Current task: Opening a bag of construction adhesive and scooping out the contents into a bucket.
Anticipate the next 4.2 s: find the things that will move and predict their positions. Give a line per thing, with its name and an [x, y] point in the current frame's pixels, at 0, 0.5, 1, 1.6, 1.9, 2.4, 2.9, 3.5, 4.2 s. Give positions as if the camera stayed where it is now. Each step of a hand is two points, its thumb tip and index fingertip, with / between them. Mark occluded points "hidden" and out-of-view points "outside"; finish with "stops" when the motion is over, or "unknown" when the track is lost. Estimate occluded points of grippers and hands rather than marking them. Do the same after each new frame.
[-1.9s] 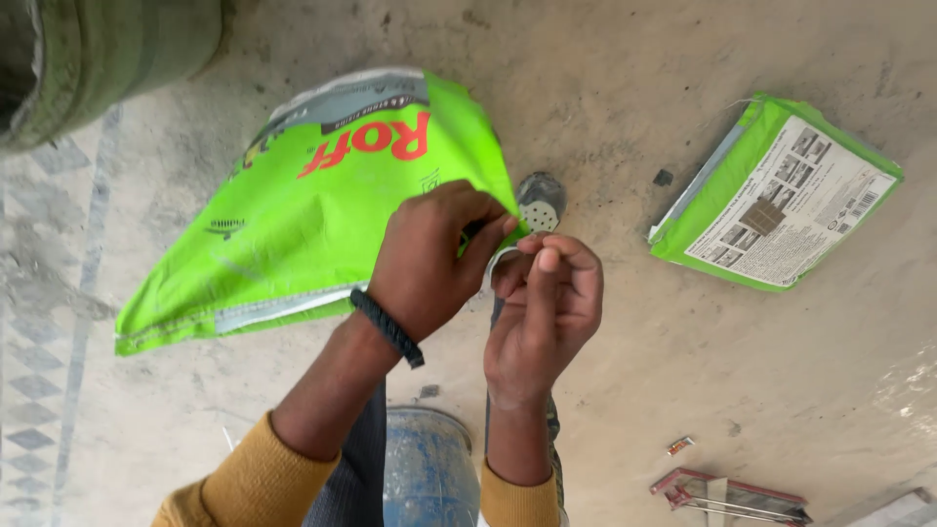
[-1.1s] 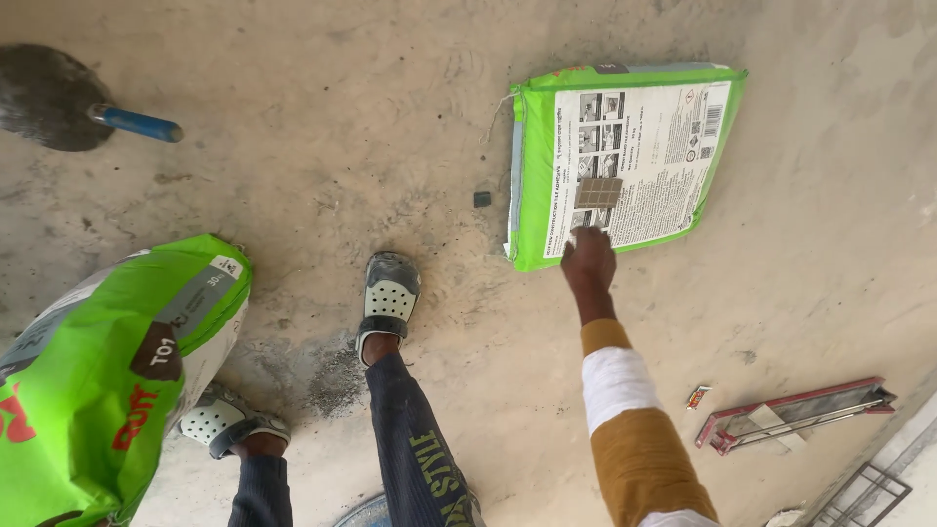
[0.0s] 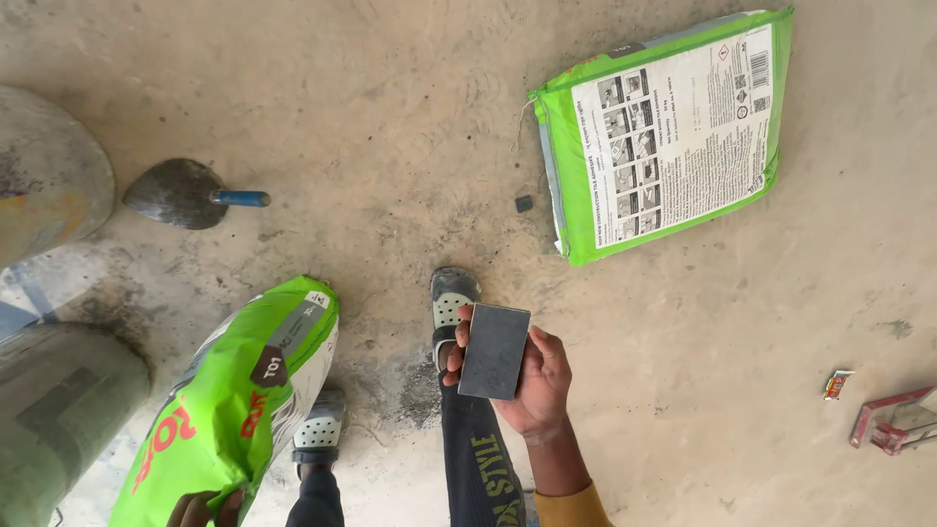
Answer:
green Roff adhesive bag: [227, 410] [159, 482] outside [173, 522] outside [174, 501] [164, 515] [162, 503] [202, 455]
small grey tile piece: [493, 351] outside outside outside outside outside outside outside outside
left hand: [242, 480]/[224, 478] [159, 499]/[139, 510] [196, 481]/[165, 475] [201, 482]/[160, 484] [179, 522]/[139, 516] outside outside outside outside
right hand: [534, 325]/[467, 316] outside/[241, 524] outside outside outside outside outside outside outside

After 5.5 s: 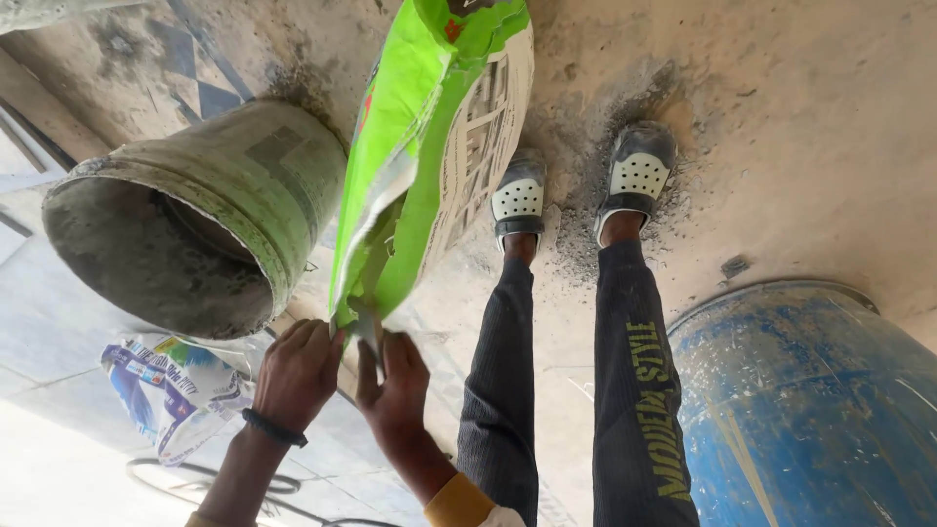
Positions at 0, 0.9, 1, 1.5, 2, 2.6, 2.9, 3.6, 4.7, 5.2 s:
green Roff adhesive bag: [425, 154] [423, 149] [417, 163] [424, 152] [420, 181] [420, 252] [414, 202] [392, 105] [411, 55] [391, 63]
small grey tile piece: [370, 334] [373, 307] [344, 344] [374, 320] [326, 437] [504, 378] [456, 259] [450, 192] outside [472, 15]
left hand: [338, 326]/[325, 342] [327, 337]/[316, 340] [311, 345]/[306, 344] [303, 336]/[282, 343] [294, 331]/[290, 329] [397, 232]/[340, 199] [389, 144]/[368, 140] [409, 150]/[391, 143] [431, 77]/[396, 86] [381, 49]/[351, 71]
right hand: [363, 349]/[376, 353] [360, 320]/[373, 326] [343, 353]/[354, 351] [362, 336]/[374, 341] [332, 437]/[346, 426] [468, 412]/[482, 341] [439, 299]/[430, 283] [429, 192]/[451, 218] outside outside

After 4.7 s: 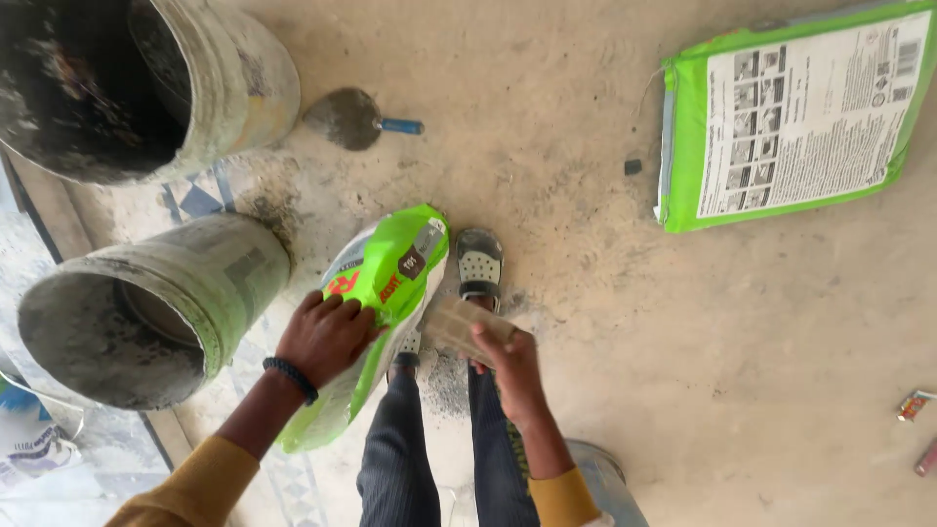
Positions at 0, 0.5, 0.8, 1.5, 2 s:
green Roff adhesive bag: [373, 307] [369, 310] [370, 309] [351, 325] [339, 325]
small grey tile piece: [466, 329] [416, 307] [445, 314] [446, 204] [529, 87]
left hand: [380, 328]/[361, 322] [361, 308]/[343, 311] [359, 296]/[339, 304] [323, 283]/[315, 292] [294, 257]/[289, 278]
right hand: [475, 324]/[468, 324] [409, 288]/[414, 297] [430, 289]/[432, 294] [437, 190]/[436, 200] [516, 101]/[509, 107]

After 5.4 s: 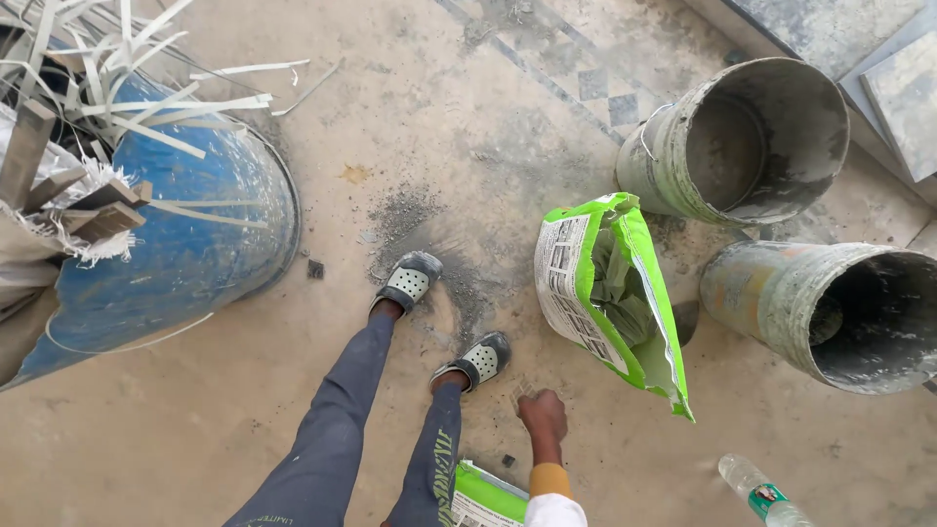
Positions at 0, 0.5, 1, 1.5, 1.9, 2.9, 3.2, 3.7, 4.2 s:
green Roff adhesive bag: [608, 293] [608, 293] [608, 293] [608, 293] [605, 293] [605, 288] [611, 286] [591, 279] [603, 289]
small grey tile piece: [524, 398] [365, 232] stops
right hand: [520, 400]/[531, 405] [483, 393]/[482, 396] [486, 501]/[484, 509] [564, 421]/[561, 420] [657, 328]/[681, 318] [613, 267]/[623, 267] [641, 298]/[644, 312] [677, 252]/[678, 268] [628, 313]/[656, 313]

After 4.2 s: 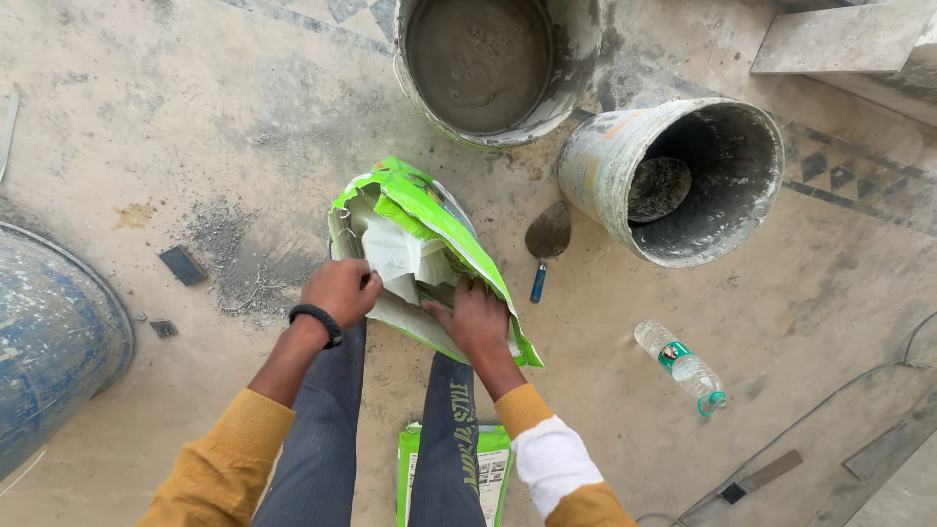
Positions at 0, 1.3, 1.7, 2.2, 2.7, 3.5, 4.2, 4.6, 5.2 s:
green Roff adhesive bag: [425, 261] [431, 249] [432, 271] [429, 274] [421, 272] [397, 259] [424, 269] [429, 278] [429, 267]
left hand: [376, 274]/[369, 283] [416, 305]/[405, 310] [384, 361]/[383, 384] [372, 364]/[371, 389] [419, 363]/[404, 387] [479, 346]/[468, 343] [448, 314]/[424, 280] [407, 212]/[393, 210] [418, 215]/[391, 203]
right hand: [426, 301]/[466, 282] [514, 269]/[520, 279] [467, 326]/[478, 343] [431, 337]/[450, 345] [469, 373]/[469, 388] [512, 412]/[514, 430] [484, 362]/[513, 367] [499, 334]/[524, 354] [502, 327]/[508, 326]

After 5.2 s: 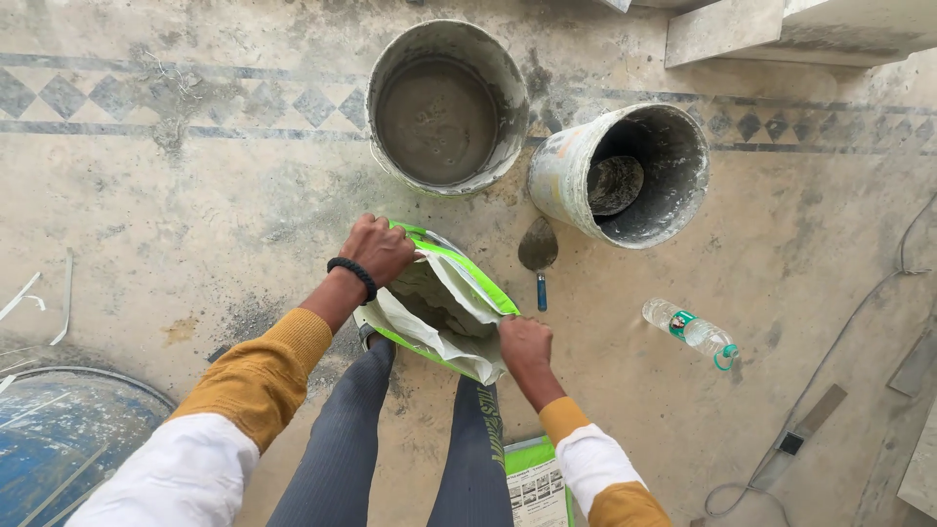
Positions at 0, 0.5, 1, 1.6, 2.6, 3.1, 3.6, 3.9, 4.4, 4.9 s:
green Roff adhesive bag: [436, 300] [431, 292] [441, 302] [431, 288] [446, 281] [436, 299] [423, 301] [424, 301] [418, 281] [412, 262]
left hand: [417, 259]/[394, 256] [450, 369]/[448, 330] [421, 397]/[413, 392] [368, 290]/[320, 282] [370, 269]/[374, 244] [338, 275]/[340, 287] [320, 313]/[317, 326] [326, 292]/[325, 306] [343, 261]/[349, 257] [412, 300]/[391, 307]
right hand: [510, 332]/[516, 330] [506, 324]/[530, 328] [524, 335]/[535, 336] [495, 355]/[509, 346] [548, 328]/[535, 313] [541, 351]/[529, 350] [522, 361]/[507, 370] [528, 357]/[514, 368] [519, 341]/[510, 338] [466, 279]/[500, 243]

